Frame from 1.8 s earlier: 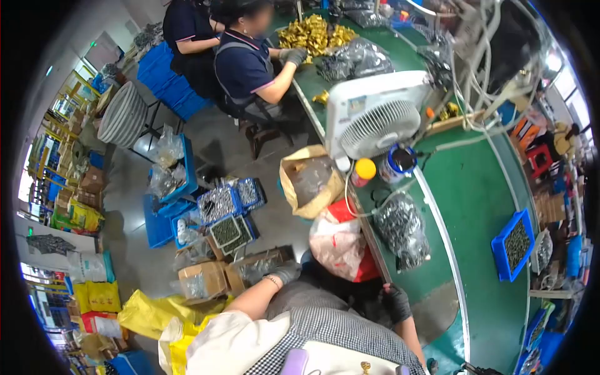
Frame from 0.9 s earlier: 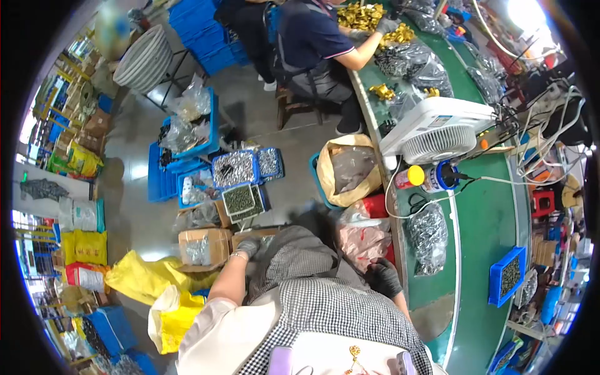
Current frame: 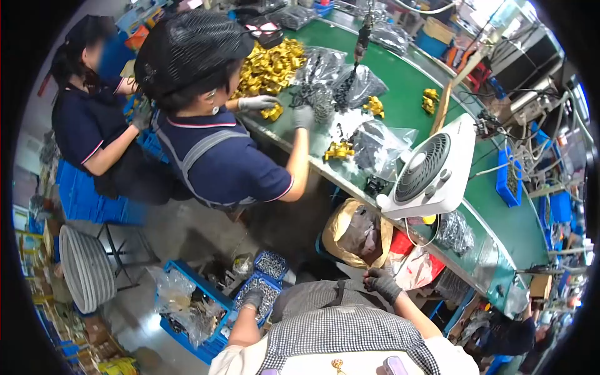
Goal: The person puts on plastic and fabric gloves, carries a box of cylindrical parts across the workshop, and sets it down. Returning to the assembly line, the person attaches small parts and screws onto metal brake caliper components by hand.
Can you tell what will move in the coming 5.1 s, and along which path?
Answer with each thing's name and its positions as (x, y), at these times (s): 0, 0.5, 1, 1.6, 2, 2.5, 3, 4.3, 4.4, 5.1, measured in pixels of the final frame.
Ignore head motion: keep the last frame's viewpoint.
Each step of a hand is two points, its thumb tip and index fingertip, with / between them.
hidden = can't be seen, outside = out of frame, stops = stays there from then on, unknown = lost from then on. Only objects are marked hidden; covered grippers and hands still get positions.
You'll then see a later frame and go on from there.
left hand: (262, 295)/(259, 295) (265, 267)/(264, 268) (320, 224)/(320, 218) (363, 141)/(365, 137) (341, 103)/(339, 106) (344, 112)/(343, 109) (325, 164)/(325, 161) (325, 178)/(327, 167) (325, 176)/(328, 166) (335, 162)/(334, 152)
right hand: (364, 280)/(363, 277) (373, 270)/(372, 267) (370, 249)/(369, 247) (340, 155)/(344, 146) (337, 161)/(340, 155) (338, 162)/(340, 156) (340, 165)/(341, 159) (338, 170)/(339, 159) (339, 169)/(339, 158) (340, 135)/(341, 133)

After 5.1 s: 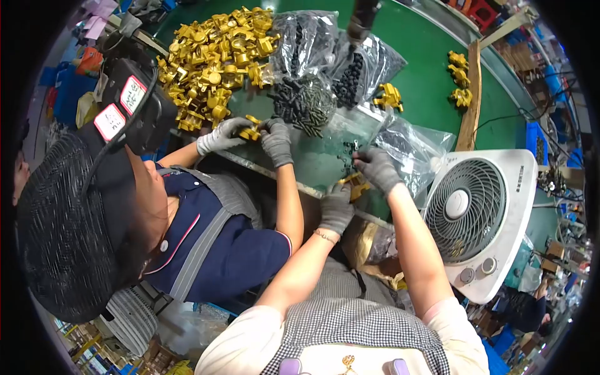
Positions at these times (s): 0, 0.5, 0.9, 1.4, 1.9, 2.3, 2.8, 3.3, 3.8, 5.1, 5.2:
gold brake caliper: (354, 185) (331, 181) (338, 154) (345, 124) (342, 122) (340, 122) (329, 141) (327, 160) (350, 170) (356, 195) (348, 186)
black power screwdriver: (362, 19) (362, 19) (362, 19) (317, 11) (370, 40) (367, 41) (264, 39) stops
left hand: (350, 200)/(347, 184) (337, 189)/(335, 172) (337, 166)/(344, 155) (336, 131)/(342, 122) (331, 124)/(341, 115) (326, 125)/(339, 116) (325, 141)/(327, 132) (324, 163)/(329, 151) (365, 184)/(361, 168) (357, 210)/(359, 196) (349, 202)/(352, 186)
right hand: (353, 163)/(353, 157) (337, 147)/(336, 142) (353, 175)/(352, 166) (299, 45)/(313, 18) (342, 74)/(349, 62) (341, 79)/(348, 67) (357, 134)/(361, 128) (357, 154)/(359, 148) (365, 189)/(368, 183) (309, 109)/(304, 104) (310, 111)/(307, 105)

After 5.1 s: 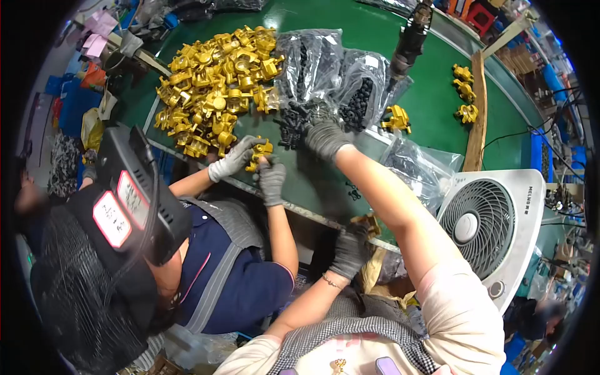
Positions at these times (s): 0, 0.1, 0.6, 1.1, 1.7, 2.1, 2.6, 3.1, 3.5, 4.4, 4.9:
gold brake caliper: (366, 224) (358, 215) (358, 210) (357, 211) (374, 137) (436, 83) (454, 69) stops
gold brake caliper: (396, 119) (396, 119) (396, 119) (396, 119) (396, 119) (443, 69) (457, 58) stops
left hand: (367, 239)/(369, 224) (359, 230)/(362, 214) (362, 228)/(361, 212) (363, 227)/(362, 210) (346, 248)/(346, 233) (348, 256)/(350, 245) (360, 277)/(365, 269) (378, 284)/(383, 275) (371, 287)/(381, 277) stops
right hand: (317, 136)/(312, 130) (318, 138)/(315, 131) (371, 208)/(371, 205) (372, 223)/(370, 214) (382, 150)/(388, 140) (409, 102)/(429, 87) (382, 278)/(385, 268) (401, 301)/(404, 294) (416, 321)/(417, 314) (408, 306)/(412, 296) (409, 306)/(411, 297)

